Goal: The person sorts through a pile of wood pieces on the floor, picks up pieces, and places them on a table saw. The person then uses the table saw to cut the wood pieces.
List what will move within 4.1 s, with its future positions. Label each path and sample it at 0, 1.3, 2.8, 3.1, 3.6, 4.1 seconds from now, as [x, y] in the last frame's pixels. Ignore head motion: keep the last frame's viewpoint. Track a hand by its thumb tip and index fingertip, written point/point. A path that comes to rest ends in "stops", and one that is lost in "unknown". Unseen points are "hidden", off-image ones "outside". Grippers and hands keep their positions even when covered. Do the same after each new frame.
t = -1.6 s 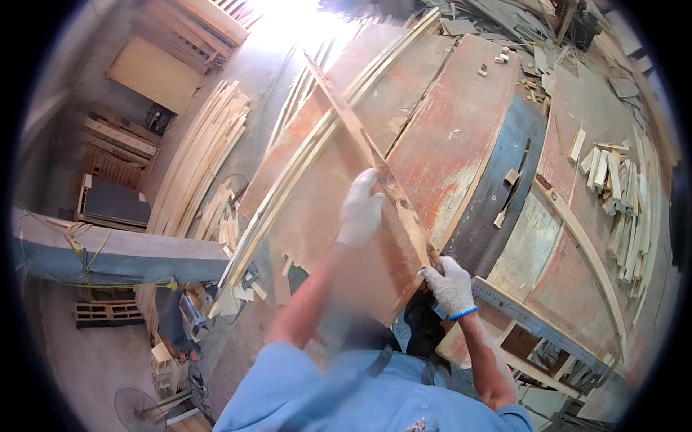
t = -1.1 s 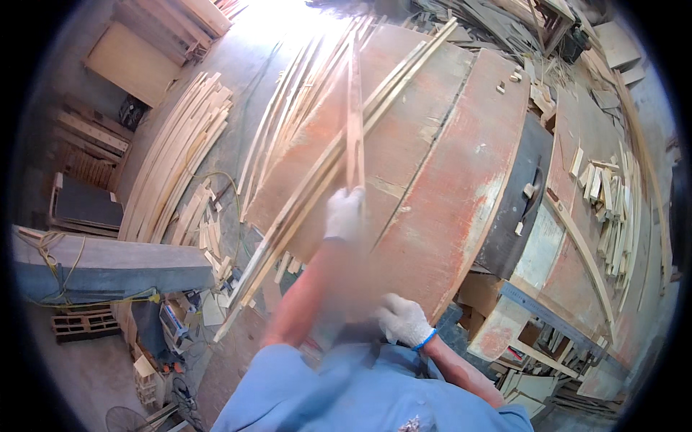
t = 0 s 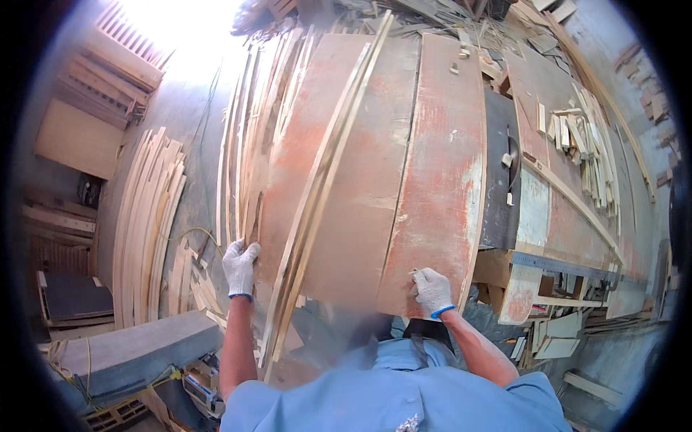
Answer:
single pale wood strip: [582, 207] [582, 207] [514, 232] [411, 224] [387, 251] hidden
bundle of long wood strips: [319, 184] [331, 159] [367, 220] [367, 220] [351, 275] [372, 235]
left hand: [255, 245]/[249, 240] [318, 232]/[298, 208] [462, 301]/[453, 291] [390, 316]/[381, 315] [371, 319]/[343, 303] [359, 301]/[335, 274]
right hand: [414, 278]/[415, 281] [541, 235]/[542, 235] [489, 267]/[491, 265] [405, 269]/[405, 265] [355, 240]/[351, 224] [379, 242]/[360, 231]

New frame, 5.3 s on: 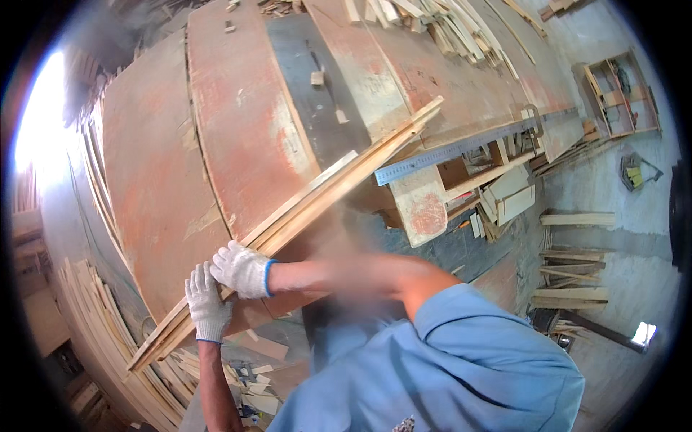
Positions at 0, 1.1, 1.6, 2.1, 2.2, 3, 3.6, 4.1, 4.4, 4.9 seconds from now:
bundle of long wood strips: [276, 232] [313, 149] [314, 155] [304, 162] [299, 167] [287, 168] [279, 172] [250, 186] [229, 166] [223, 151]
left hand: [228, 300]/[206, 265] [245, 213]/[238, 171] [270, 210]/[252, 171] [265, 217]/[254, 175] [258, 218]/[254, 175] [260, 214]/[254, 170] [258, 211]/[253, 169] [227, 230]/[205, 192] [200, 206]/[188, 169] [196, 192]/[186, 155]
right hand: [237, 287]/[226, 271] [444, 81]/[448, 82] [448, 84]/[444, 87] [407, 116]/[398, 113] [393, 121]/[384, 119] [384, 125]/[374, 120] [299, 170]/[305, 144] [278, 164]/[289, 150] [261, 145]/[273, 140] [256, 129]/[268, 127]

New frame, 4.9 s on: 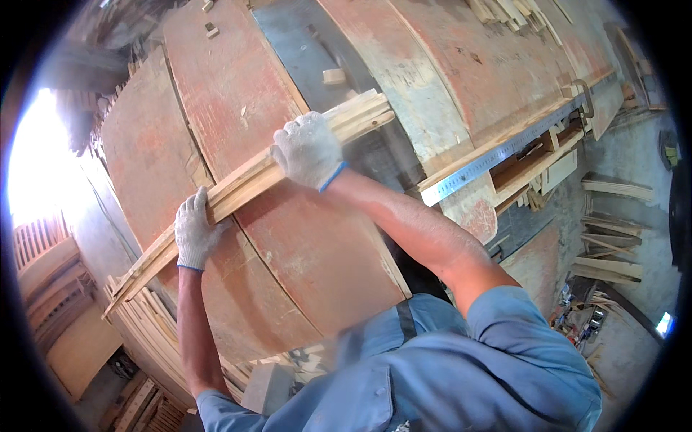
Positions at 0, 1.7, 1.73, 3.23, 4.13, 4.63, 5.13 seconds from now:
bundle of long wood strips: [240, 186] [230, 169] [229, 170] [286, 202] [315, 153] [308, 148] [282, 151]
left hand: [223, 223]/[202, 188] [215, 205]/[195, 173] [214, 204]/[195, 171] [230, 237]/[218, 203] [274, 203]/[254, 169] [267, 200]/[248, 167] [265, 187]/[247, 152]
right hand: [273, 152]/[286, 146] [267, 131]/[279, 129] [266, 130]/[278, 128] [429, 184]/[432, 159] [431, 122]/[435, 116] [427, 110]/[432, 78] [413, 108]/[399, 68]

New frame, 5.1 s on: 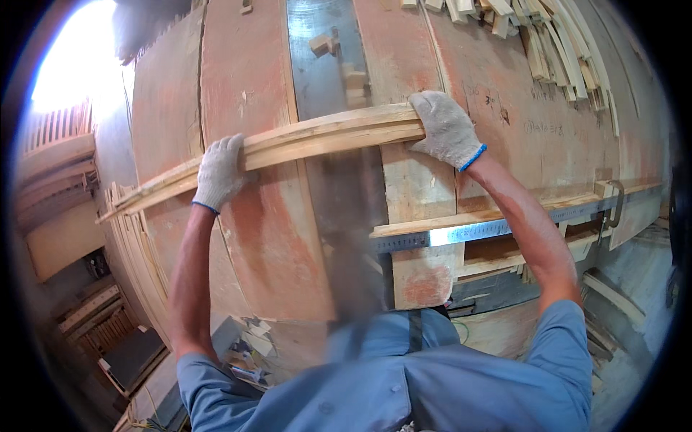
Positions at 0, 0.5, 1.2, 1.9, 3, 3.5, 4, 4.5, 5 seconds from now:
bundle of long wood strips: [265, 149] [261, 138] [233, 115] [264, 200] [294, 160] [267, 170] [262, 151] [234, 126] [226, 134]
bunch of short cut wood pieces: hidden hidden [458, 62] [528, 64] stops
bunch of short cut wood pieces: hidden hidden hidden hidden hidden hidden hidden [379, 78] [490, 62]
left hand: [248, 173]/[240, 137] [246, 160]/[239, 124] [242, 135]/[231, 102] [289, 210]/[289, 178] [318, 177]/[310, 135] [304, 181]/[293, 136] [271, 168]/[258, 128] [267, 131]/[253, 94] [266, 141]/[252, 105]
right hand: [414, 146]/[411, 100] [413, 133]/[409, 90] [449, 96]/[480, 79] [480, 159]/[491, 149] [425, 137]/[429, 128] [399, 163]/[396, 121] [400, 127]/[396, 108] [387, 102]/[398, 68] [480, 83]/[504, 81]

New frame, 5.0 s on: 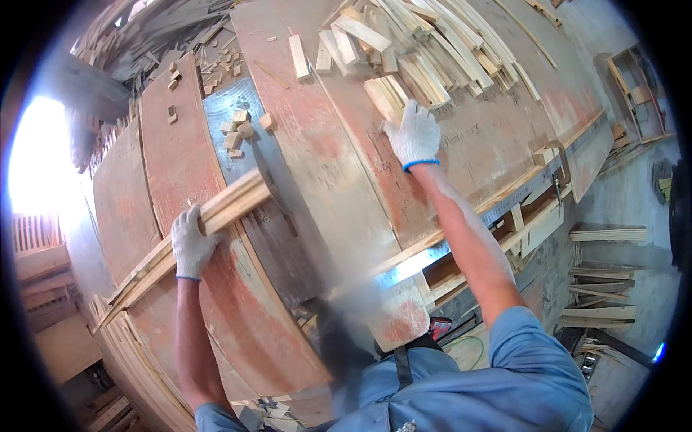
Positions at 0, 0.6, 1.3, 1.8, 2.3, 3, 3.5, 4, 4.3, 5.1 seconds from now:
bundle of long wood strips: [184, 238] [251, 285] [256, 279] [249, 249] [232, 247] [191, 227] [202, 254] [208, 266] [254, 287] [257, 274]
bunch of short cut wood pieces: hidden hidden hidden hidden hidden [300, 165] [367, 101] [369, 90] [373, 99] [373, 99]
left hand: [220, 237]/[199, 207] [290, 287]/[270, 254] [246, 301]/[224, 265] [234, 278]/[211, 240] [232, 272]/[211, 231] [214, 232]/[199, 199] [225, 268]/[204, 231] [233, 275]/[213, 240] [285, 292]/[271, 254] [243, 302]/[223, 264]
right hand: [388, 122]/[410, 110] [359, 254]/[359, 218] [361, 247]/[372, 219] [351, 212]/[359, 202] [331, 214]/[321, 176] [322, 171]/[314, 143] [360, 117]/[393, 108] [365, 116]/[373, 107] [358, 261]/[360, 247] [357, 240]/[367, 234]

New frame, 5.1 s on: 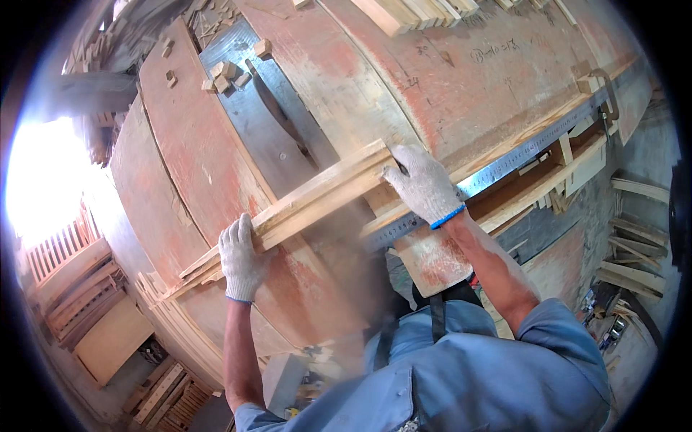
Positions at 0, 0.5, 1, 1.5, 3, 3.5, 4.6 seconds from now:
bundle of long wood strips: [279, 219] [279, 183] [267, 181] [249, 183] [281, 233] [288, 232] [280, 170]
left hand: [270, 250]/[244, 214] [261, 224]/[233, 185] [257, 216]/[232, 177] [253, 205]/[229, 167] [310, 236]/[289, 200] [286, 255]/[258, 221] [271, 206]/[246, 165]
right hand: [387, 169]/[399, 162] [378, 130]/[390, 128] [369, 129]/[381, 107] [361, 136]/[340, 99] [385, 183]/[380, 132] [382, 202]/[368, 161] [373, 145]/[386, 114]

